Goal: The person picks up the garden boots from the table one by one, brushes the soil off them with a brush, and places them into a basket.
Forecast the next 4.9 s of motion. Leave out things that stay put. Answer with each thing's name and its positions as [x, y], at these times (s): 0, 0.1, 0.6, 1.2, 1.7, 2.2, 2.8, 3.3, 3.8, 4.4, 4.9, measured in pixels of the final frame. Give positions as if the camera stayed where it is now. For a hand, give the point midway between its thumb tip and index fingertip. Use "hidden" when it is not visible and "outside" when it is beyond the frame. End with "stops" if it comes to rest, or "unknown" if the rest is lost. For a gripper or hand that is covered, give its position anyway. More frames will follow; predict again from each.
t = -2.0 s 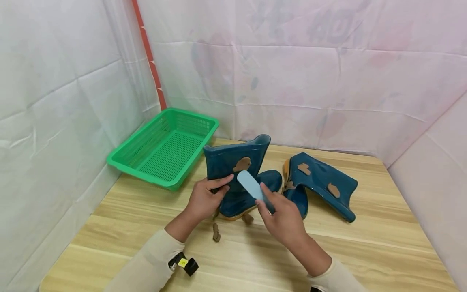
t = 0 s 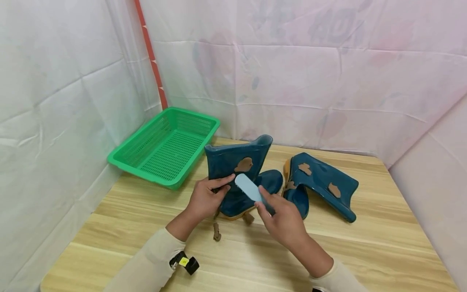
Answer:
light blue brush: [253, 192] [258, 189] [261, 183] [273, 176] [270, 176] [269, 176] [258, 183] [259, 186] [262, 185] [269, 180] [266, 181]
right hand: [266, 194] [267, 192] [270, 188] [279, 185] [276, 184] [276, 184] [268, 189] [269, 190] [271, 189] [277, 186] [276, 187]

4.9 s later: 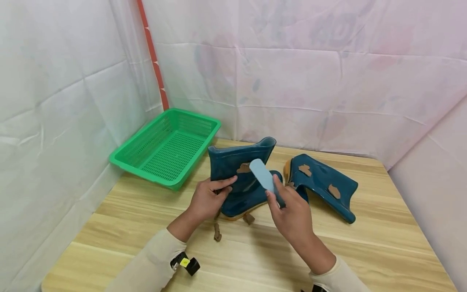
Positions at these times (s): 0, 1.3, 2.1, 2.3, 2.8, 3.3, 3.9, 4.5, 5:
light blue brush: [266, 181] [263, 180] [260, 185] [259, 182] [258, 185] [257, 183] [253, 181] [251, 181] [260, 184]
right hand: [276, 187] [272, 186] [269, 190] [267, 188] [268, 190] [266, 188] [262, 187] [262, 188] [270, 190]

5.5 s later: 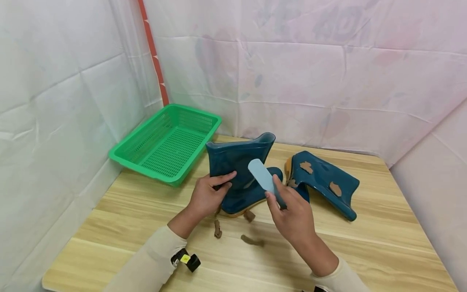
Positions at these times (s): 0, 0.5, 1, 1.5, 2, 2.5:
teal rubber boot: [241, 176] [241, 174] [240, 166] [232, 158] [231, 152] [225, 141]
light blue brush: [266, 181] [274, 190] [280, 194] [269, 206] [266, 209] [272, 209]
left hand: [238, 180] [238, 179] [242, 169] [236, 163] [232, 157] [224, 147]
right hand: [276, 188] [283, 196] [290, 199] [278, 209] [276, 213] [280, 213]

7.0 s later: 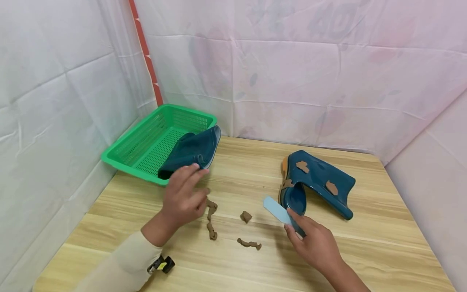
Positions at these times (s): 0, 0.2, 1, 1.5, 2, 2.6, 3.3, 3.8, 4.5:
teal rubber boot: [314, 178] [314, 178] [314, 178] [314, 178] [314, 178] [317, 177] [319, 170] [307, 165] [297, 159]
light blue brush: [283, 216] [287, 217] [284, 227] [285, 229] [288, 230] [292, 233] [288, 231] [286, 229] [283, 228]
left hand: [207, 191] [239, 197] [297, 193] [314, 198] [319, 199] [320, 204] [335, 182] [328, 163] [308, 147]
right hand: [292, 220] [295, 223] [293, 231] [291, 232] [291, 232] [295, 234] stops

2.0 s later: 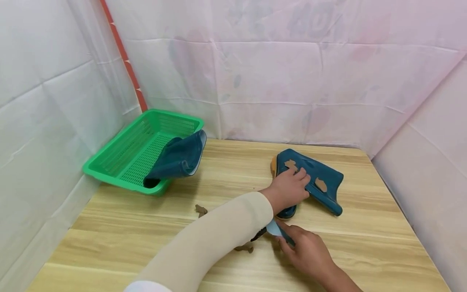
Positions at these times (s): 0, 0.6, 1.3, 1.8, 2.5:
teal rubber boot: [304, 176] [305, 176] [307, 169] [295, 164] [285, 159]
left hand: [309, 197] [310, 202] [324, 179] [315, 161] [295, 146]

